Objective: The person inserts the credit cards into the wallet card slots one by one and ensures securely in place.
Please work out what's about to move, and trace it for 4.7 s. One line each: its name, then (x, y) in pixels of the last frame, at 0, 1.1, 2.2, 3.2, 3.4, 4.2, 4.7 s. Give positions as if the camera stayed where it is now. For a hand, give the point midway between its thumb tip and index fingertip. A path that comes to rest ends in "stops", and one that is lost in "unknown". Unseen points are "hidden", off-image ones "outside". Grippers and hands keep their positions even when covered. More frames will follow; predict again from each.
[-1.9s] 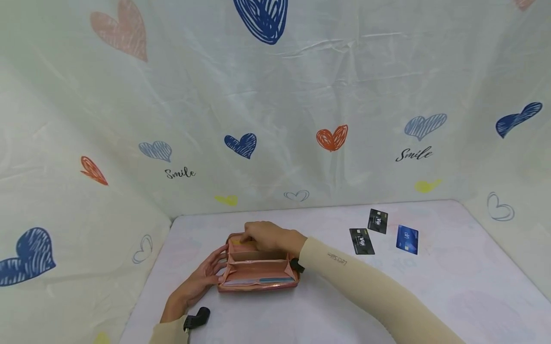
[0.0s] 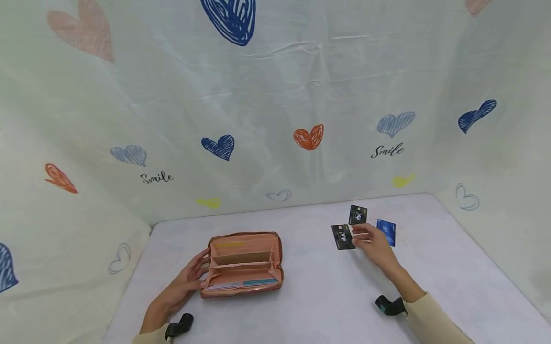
black VIP card: (343, 237) (343, 237) (333, 243) (332, 246) (332, 248) (307, 230) (287, 224)
right hand: (352, 237) (344, 239) (334, 243) (334, 244) (333, 242) (310, 226) (291, 218)

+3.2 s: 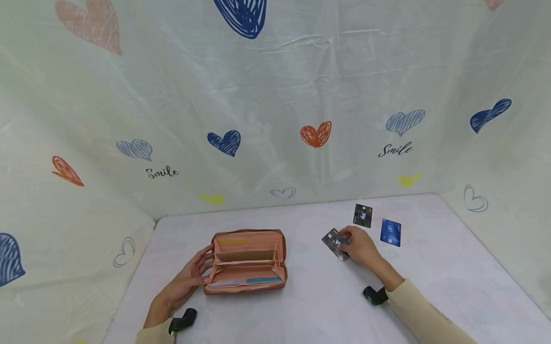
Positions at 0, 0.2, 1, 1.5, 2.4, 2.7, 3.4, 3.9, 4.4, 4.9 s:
black VIP card: (337, 245) (336, 247) (312, 229) (292, 222) (267, 225) (267, 227) (264, 231) (262, 235) (261, 237) (260, 240)
right hand: (339, 243) (337, 242) (315, 224) (296, 217) (270, 222) (269, 224) (265, 226) (260, 232) (260, 237) (259, 240)

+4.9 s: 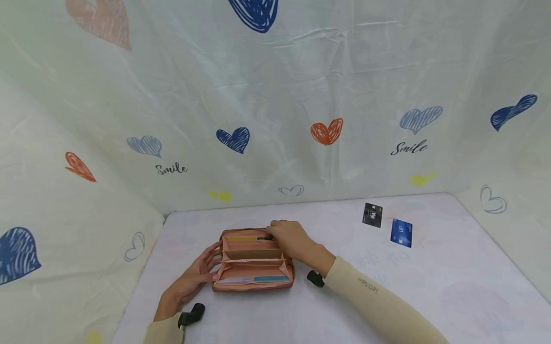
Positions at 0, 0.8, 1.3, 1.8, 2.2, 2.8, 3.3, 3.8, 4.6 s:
black VIP card: (373, 215) (373, 215) (373, 215) (373, 215) (372, 214) (366, 213) (363, 218) (367, 220) (347, 224)
right hand: (267, 238) (309, 227) (359, 225) (377, 223) (376, 217) (364, 212) (364, 215) (367, 215) (348, 216)

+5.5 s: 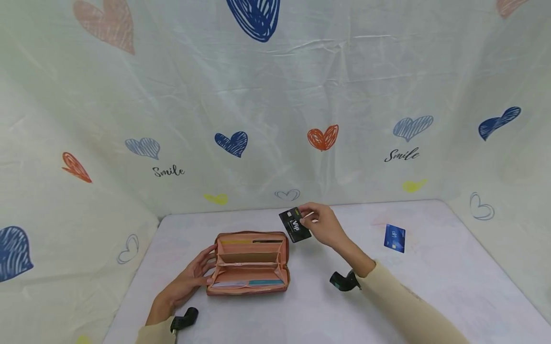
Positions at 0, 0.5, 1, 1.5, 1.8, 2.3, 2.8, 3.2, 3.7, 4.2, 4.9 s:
black VIP card: (295, 225) (267, 226) (251, 228) (242, 232) (238, 234) (236, 236) (233, 239) (234, 239) (233, 241) stops
right hand: (297, 217) (268, 219) (249, 221) (240, 226) (236, 228) (233, 231) (229, 234) (229, 235) (226, 236) (226, 240) (226, 246)

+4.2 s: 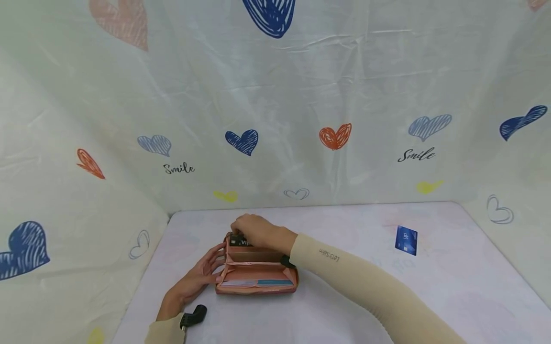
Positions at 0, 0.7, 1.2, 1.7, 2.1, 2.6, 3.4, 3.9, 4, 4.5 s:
right hand: (235, 238) (235, 244) (232, 251) (244, 242) (301, 223) (369, 226) (418, 238) (417, 237) (413, 237) (402, 237)

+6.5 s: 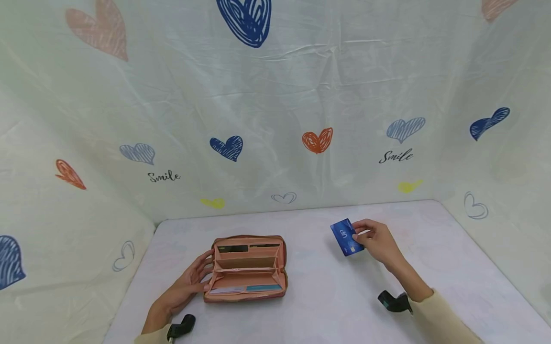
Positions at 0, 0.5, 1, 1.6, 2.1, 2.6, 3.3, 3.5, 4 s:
blue card: (347, 237) (322, 231) (296, 226) (276, 229) (266, 233) (266, 238) (264, 241) stops
right hand: (352, 234) (327, 227) (301, 222) (279, 226) (269, 231) (268, 234) (262, 238) stops

